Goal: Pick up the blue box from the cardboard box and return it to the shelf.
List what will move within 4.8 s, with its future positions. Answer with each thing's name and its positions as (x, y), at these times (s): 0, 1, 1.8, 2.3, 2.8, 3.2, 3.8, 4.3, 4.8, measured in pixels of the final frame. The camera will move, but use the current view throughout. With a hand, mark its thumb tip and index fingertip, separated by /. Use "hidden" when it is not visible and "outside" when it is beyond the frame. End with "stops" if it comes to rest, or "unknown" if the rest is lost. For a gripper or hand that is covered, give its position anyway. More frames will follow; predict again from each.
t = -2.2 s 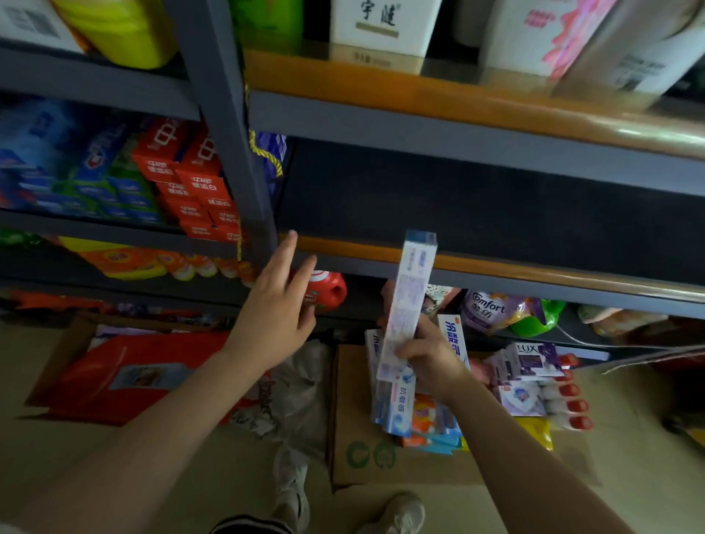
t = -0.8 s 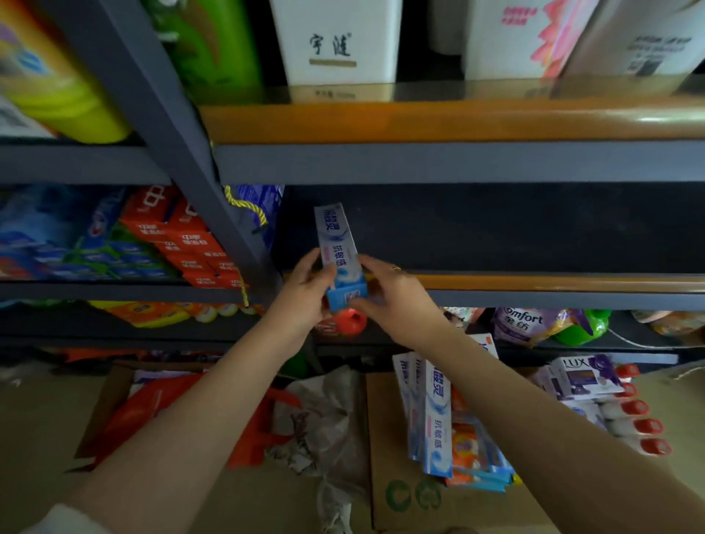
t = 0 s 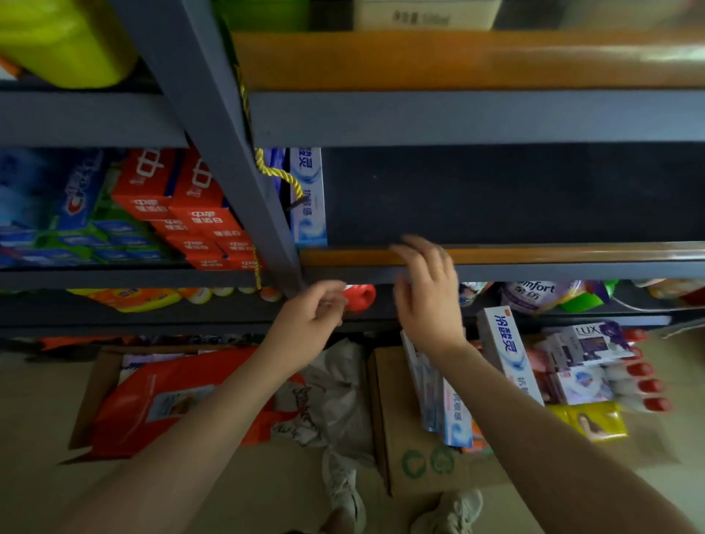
blue and white toothpaste box: (308, 196) (308, 196) (308, 196) (308, 196) (308, 196) (308, 196) (307, 178) (318, 181) (314, 190)
blue and white toothpaste box: (456, 410) (453, 370) (443, 314) (355, 196) (350, 177) (354, 181) (362, 187) (350, 197) (350, 197)
blue and white toothpaste box: (510, 356) (555, 356) (490, 207) (428, 204) (386, 184) (390, 189) (392, 185) (384, 186) (380, 193)
left hand: (341, 300)/(350, 281) (468, 420)/(434, 395) (392, 346)/(371, 308) (371, 217)/(332, 197) (365, 198)/(321, 168) (372, 197)/(341, 179) (337, 210)/(337, 179) (343, 218)/(339, 182) (355, 233)/(352, 205)
right hand: (403, 273)/(396, 247) (538, 375)/(549, 356) (468, 202)/(483, 191) (406, 202)/(432, 182) (379, 178)/(385, 176) (384, 187)/(390, 183) (389, 189)/(387, 191) (394, 200)/(382, 187) (392, 216)/(387, 204)

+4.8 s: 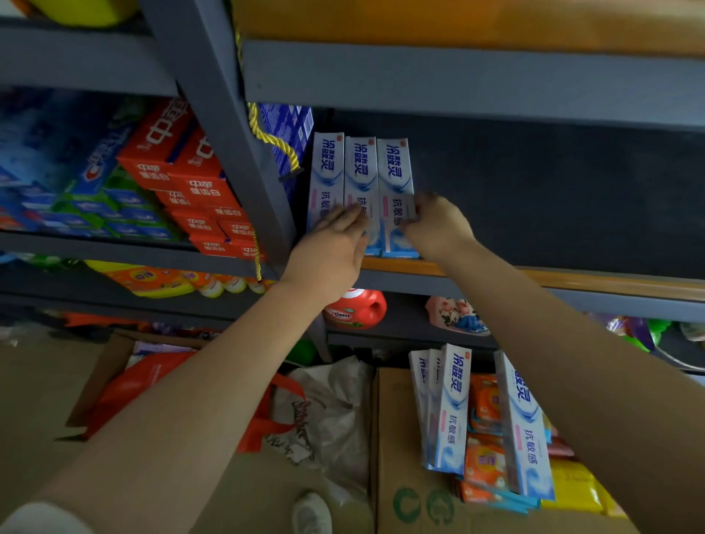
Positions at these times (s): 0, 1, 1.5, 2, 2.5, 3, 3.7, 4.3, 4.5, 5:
blue and white toothpaste box: (327, 185) (325, 200) (325, 200) (325, 200) hidden hidden hidden hidden hidden hidden
blue and white toothpaste box: (451, 408) (451, 408) (461, 402) (428, 391) (336, 203) (349, 173) (353, 175) (335, 159) (334, 169) (330, 175)
blue and white toothpaste box: (524, 427) (522, 417) (552, 409) (516, 378) (427, 203) (386, 185) (389, 187) (371, 185) (370, 182) (366, 174)
left hand: (364, 232)/(366, 204) (440, 439)/(414, 410) (465, 456)/(433, 428) (400, 455)/(380, 413) (357, 254)/(325, 254) (363, 209)/(329, 185) (371, 189)/(353, 163) (370, 183)/(362, 158) (368, 238)/(378, 190) (330, 248)/(343, 213)
right hand: (407, 221)/(404, 209) (502, 430)/(534, 422) (537, 422)/(557, 406) (516, 407)/(512, 367) (402, 195)/(424, 198) (389, 196)/(389, 189) (381, 246)/(401, 177) (373, 247)/(391, 172) (384, 250)/(388, 202) (393, 245)/(391, 205)

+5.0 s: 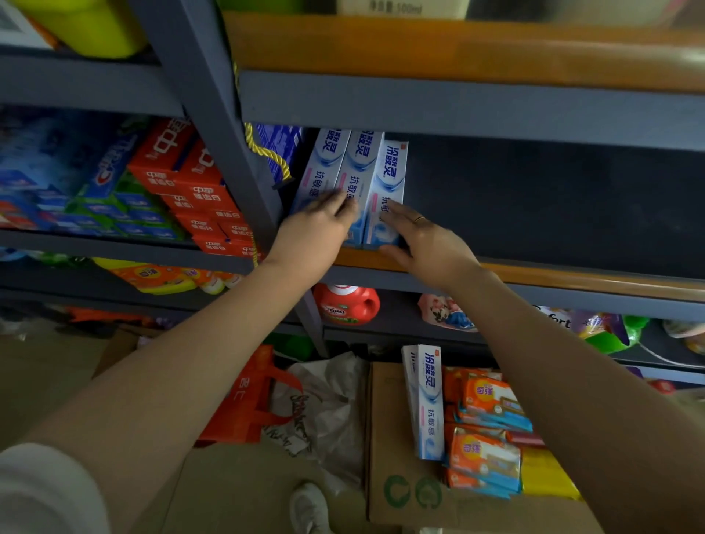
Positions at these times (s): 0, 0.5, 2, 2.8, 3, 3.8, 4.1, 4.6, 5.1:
blue and white toothpaste box: (430, 402) (430, 402) (505, 382) (492, 376) (494, 368) (471, 214) (440, 201) (430, 199) (441, 196)
blue and white toothpaste box: (411, 388) (411, 388) (419, 385) (389, 393) (366, 388) (398, 185) (391, 200) stops
left hand: (323, 248)/(335, 215) (375, 339)/(384, 325) (426, 410)/(412, 386) (378, 419)/(368, 371) (348, 430)/(340, 368) (414, 209)/(386, 179) (382, 196)/(347, 161) (390, 242)/(385, 185) (382, 244)/(375, 198)
right hand: (382, 245)/(381, 207) (450, 338)/(450, 336) (501, 388)/(516, 381) (484, 376)/(470, 358) (499, 381)/(471, 352) (468, 217)/(479, 205) (440, 200)/(449, 188) (428, 198)/(434, 188) (447, 192)/(451, 180)

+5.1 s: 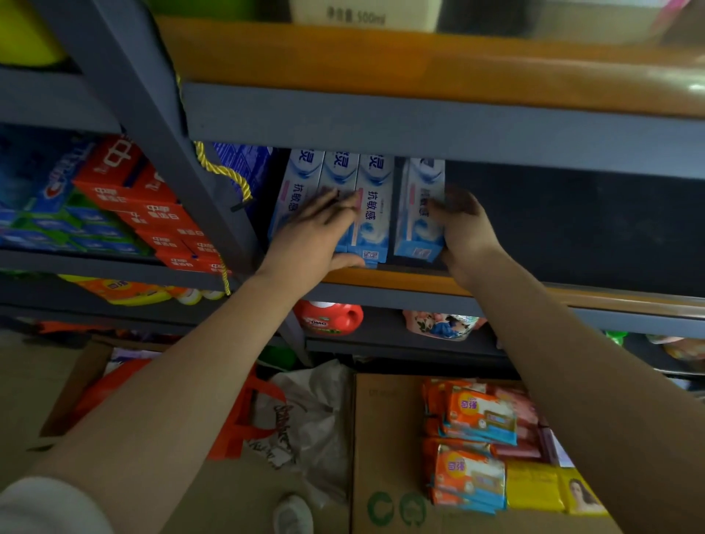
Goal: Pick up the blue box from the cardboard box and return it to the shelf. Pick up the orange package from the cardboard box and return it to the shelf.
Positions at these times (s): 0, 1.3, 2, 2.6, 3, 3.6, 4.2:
blue and white toothpaste box: (421, 209) (295, 195) (281, 185) stops
orange and blue soap package: (480, 416) (480, 416) (480, 416) (480, 416) (480, 416) (483, 431) (580, 423)
left hand: (359, 260)/(352, 211) (233, 283)/(247, 281) (317, 343)/(322, 343) (441, 432)/(438, 411) (458, 470)/(430, 432) (458, 474)/(430, 454) (473, 486)/(451, 443)
right hand: (427, 205)/(431, 193) (284, 239)/(290, 170) (399, 298)/(403, 272) (526, 429)/(514, 395) (475, 423)/(478, 382) (488, 432)/(490, 401) (591, 428)/(571, 407)

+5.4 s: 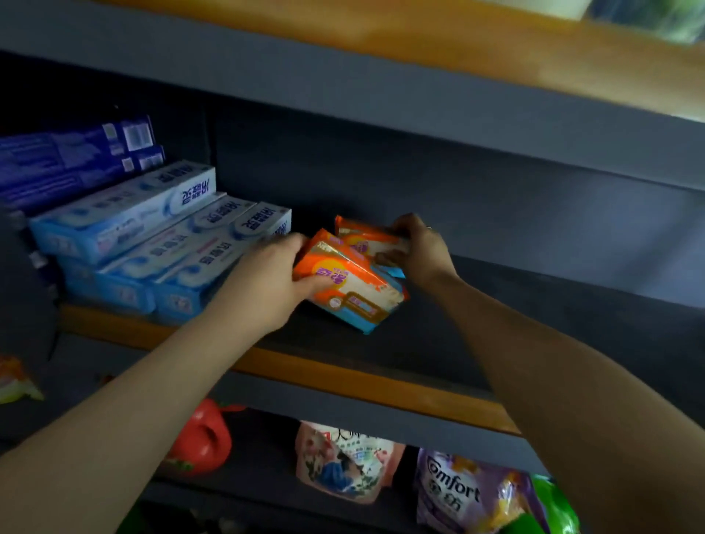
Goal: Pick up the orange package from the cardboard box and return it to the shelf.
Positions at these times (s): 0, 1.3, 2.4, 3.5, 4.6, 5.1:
orange and blue soap package: (371, 242) (351, 222) stops
orange and blue soap package: (350, 281) (370, 241) (373, 223) stops
orange and blue soap package: hidden hidden outside (390, 426) (249, 315) (230, 312)
orange and blue soap package: hidden hidden outside (264, 375) (294, 303) (375, 278)
left hand: (336, 274)/(317, 248) (322, 275)/(312, 288) outside (253, 392)/(232, 331) (295, 306)/(298, 251) (305, 351)/(272, 325)
right hand: (377, 255)/(393, 226) (376, 245)/(403, 217) outside (448, 381)/(479, 343) (312, 305)/(310, 268) (384, 271)/(394, 238)

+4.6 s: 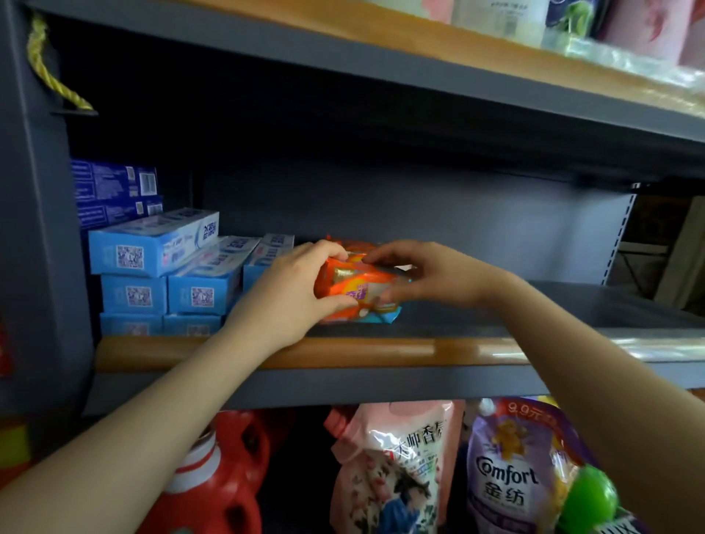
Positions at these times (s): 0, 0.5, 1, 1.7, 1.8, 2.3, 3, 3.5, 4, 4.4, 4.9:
orange and blue soap package: (369, 268) (352, 267) (352, 267) hidden hidden hidden hidden hidden hidden hidden hidden
orange and blue soap package: (358, 293) (393, 285) (381, 277) (381, 277) (381, 277) (381, 277) (381, 277) hidden hidden hidden hidden
orange and blue soap package: hidden hidden hidden outside outside outside (445, 398) (389, 276) (374, 281) (365, 263) (394, 258)
orange and blue soap package: hidden hidden hidden outside outside outside outside (529, 326) (455, 282) (401, 294) (396, 293)
left hand: (360, 295)/(352, 246) (388, 326)/(341, 319) (385, 328)/(337, 330) outside outside outside (432, 440)/(415, 391) (386, 276)/(365, 255) (357, 278)/(343, 262) (371, 226)/(362, 262) (363, 237)/(363, 234)
right hand: (372, 293)/(360, 264) (400, 276)/(398, 250) (417, 246)/(419, 237) outside outside outside outside/(544, 489) (562, 323)/(555, 291) (465, 261)/(464, 238) (404, 277)/(403, 249) (393, 288)/(407, 256)

